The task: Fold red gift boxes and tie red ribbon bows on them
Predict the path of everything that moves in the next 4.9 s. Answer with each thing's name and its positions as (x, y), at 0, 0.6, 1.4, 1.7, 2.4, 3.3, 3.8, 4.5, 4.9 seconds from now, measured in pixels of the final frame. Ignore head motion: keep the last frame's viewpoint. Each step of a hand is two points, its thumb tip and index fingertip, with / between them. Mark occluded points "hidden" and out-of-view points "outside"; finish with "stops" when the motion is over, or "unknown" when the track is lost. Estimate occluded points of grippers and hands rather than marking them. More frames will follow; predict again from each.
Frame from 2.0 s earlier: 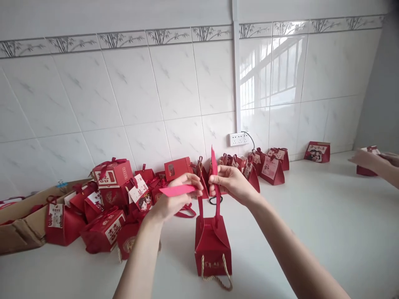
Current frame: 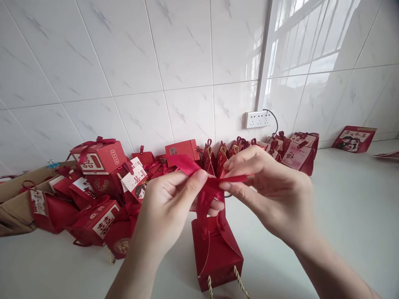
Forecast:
red satin ribbon: (211, 184) (205, 190) (220, 186) (215, 189) (221, 212) (219, 236) (223, 240) (224, 244) (224, 244)
left hand: (209, 170)/(209, 192) (204, 173)/(200, 197) (216, 186)/(216, 198) (213, 184)/(214, 196) (168, 208)/(168, 218) (204, 232)/(200, 246) (204, 264)/(193, 267) (200, 269)/(183, 266) (196, 283)/(194, 278)
right hand: (223, 186)/(226, 189) (217, 202)/(213, 206) (232, 190)/(214, 178) (224, 195)/(207, 184) (288, 191)/(285, 187) (232, 234)/(244, 245) (245, 241)/(257, 248) (255, 252)/(267, 255) (259, 254)/(261, 261)

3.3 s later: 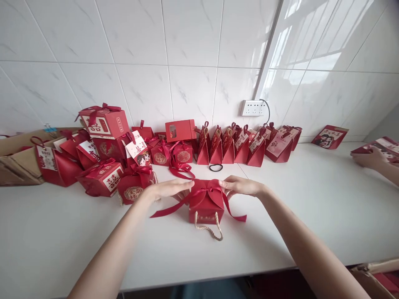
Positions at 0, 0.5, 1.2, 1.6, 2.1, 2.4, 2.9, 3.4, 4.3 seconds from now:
red satin ribbon: (206, 189) (209, 192) (209, 196) (209, 195) (209, 195) (209, 195) (209, 193) (206, 186) (207, 186)
left hand: (196, 184)/(191, 197) (194, 204)/(185, 209) (190, 209)/(177, 209) (187, 215)/(184, 216) (193, 202)/(185, 206) (192, 201)/(183, 205) (193, 188)/(193, 190) (199, 182)/(203, 186) (203, 187)/(206, 187)
right hand: (216, 185)/(223, 196) (225, 192)/(232, 198) (231, 200)/(238, 204) (233, 199)/(233, 208) (224, 194)/(229, 204) (226, 197)/(230, 208) (225, 188)/(226, 194) (208, 182)/(204, 186) (208, 184)/(208, 187)

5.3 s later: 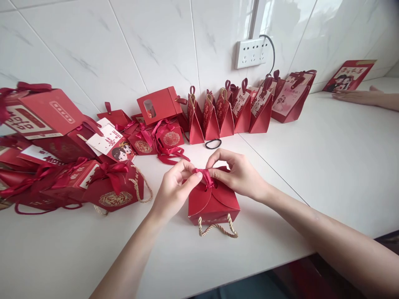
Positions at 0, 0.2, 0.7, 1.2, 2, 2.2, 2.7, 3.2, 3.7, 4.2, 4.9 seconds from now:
square red gift box with gold rope handles: (213, 199) (213, 199) (213, 199) (213, 199) (213, 199) (213, 199) (213, 199) (213, 199) (213, 197) (211, 191) (218, 197)
red satin ribbon: (206, 177) (205, 177) (205, 177) (208, 186) (206, 188) (207, 188) (210, 192) (212, 193) (212, 186) (204, 179) (209, 186)
left hand: (202, 173)/(195, 178) (199, 173)/(192, 179) (196, 175)/(189, 179) (194, 195)/(182, 195) (198, 201)/(182, 202) (199, 201)/(183, 203) (196, 207)/(183, 208) (198, 204)/(182, 204) (197, 208)/(193, 202) (189, 170)/(191, 165) (212, 194)/(216, 177)
right hand: (207, 171)/(209, 172) (211, 173)/(213, 175) (209, 185)/(211, 188) (225, 188)/(226, 189) (214, 184)/(248, 217) (216, 187)/(240, 210) (237, 206)/(248, 217) (247, 206)/(254, 221) (223, 155)/(216, 167) (219, 160)/(232, 173) (231, 184)/(249, 186)

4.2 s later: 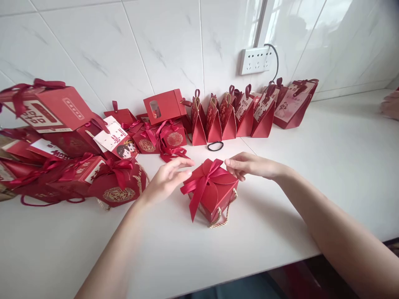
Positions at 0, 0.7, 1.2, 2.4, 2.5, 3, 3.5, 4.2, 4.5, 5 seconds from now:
square red gift box with gold rope handles: (212, 191) (218, 198) (215, 197) (215, 200) (213, 203) (217, 215) (222, 231) (221, 230) (220, 230) (224, 229)
red satin ribbon: (206, 179) (210, 185) (213, 185) (213, 185) (212, 190) (213, 201) (217, 213) (209, 218) (222, 214) (224, 214)
left hand: (193, 169)/(194, 165) (213, 194)/(218, 177) (223, 196)/(219, 177) (203, 176)/(196, 182) (199, 179)/(192, 188) (190, 196)/(185, 207) (185, 205)/(185, 218) (190, 203)/(191, 201) (214, 209)/(213, 200) (217, 207)/(217, 208)
right hand: (221, 161)/(233, 175) (233, 184)/(249, 188) (218, 224)/(230, 243) (214, 166)/(229, 176) (215, 173)/(229, 180) (221, 197)/(236, 197) (241, 202)/(253, 217) (203, 251)/(196, 233) (221, 256)/(208, 259) (263, 227)/(257, 224)

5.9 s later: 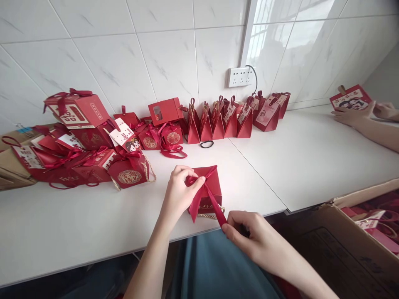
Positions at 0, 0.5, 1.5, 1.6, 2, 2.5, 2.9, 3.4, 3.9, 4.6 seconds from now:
square red gift box with gold rope handles: (206, 191) (204, 188) (204, 192) (204, 191) (204, 191) (206, 190) (207, 190) (211, 195) stops
left hand: (202, 176)/(199, 181) (202, 175)/(197, 179) (199, 172)/(196, 175) (200, 176)/(195, 177) (194, 172)/(190, 176) (192, 174)/(187, 182) (200, 184)/(191, 172) (208, 191)/(195, 180) (210, 183)/(203, 173) (210, 183)/(204, 175)
right hand: (224, 216)/(239, 234) (201, 205)/(197, 211) (210, 174)/(211, 174) (208, 171)/(210, 175) (210, 173)/(215, 182) (219, 173)/(224, 186) (216, 191)/(229, 206) (234, 187)/(241, 203) (213, 203)/(213, 236) (207, 212)/(216, 242)

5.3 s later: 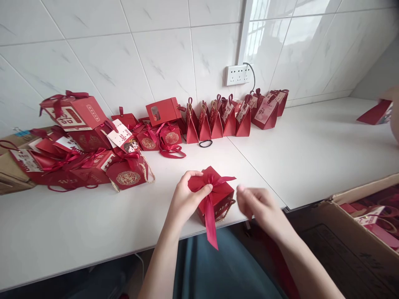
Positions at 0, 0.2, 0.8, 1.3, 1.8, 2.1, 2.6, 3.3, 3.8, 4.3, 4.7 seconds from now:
red satin ribbon: (211, 187) (212, 187) (209, 189) (207, 186) (207, 186) (207, 186) (208, 184) (207, 186) (210, 184) (207, 187) (203, 187)
left hand: (210, 184)/(203, 176) (210, 184)/(203, 177) (209, 182)/(202, 177) (197, 187)/(187, 188) (195, 185)/(193, 198) (193, 185)/(193, 196) (195, 184)/(192, 197) (195, 179)/(190, 185) (207, 182)/(198, 173) (202, 190)/(191, 173) (193, 179)/(195, 185)
right hand: (230, 187)/(239, 215) (229, 173)/(231, 189) (243, 209)/(260, 222) (211, 160)/(220, 172) (217, 171)/(219, 180) (222, 171)/(224, 182) (225, 185)/(222, 175) (219, 213)/(207, 214) (215, 230)/(209, 238) (217, 188)/(212, 186) (208, 199)/(202, 183)

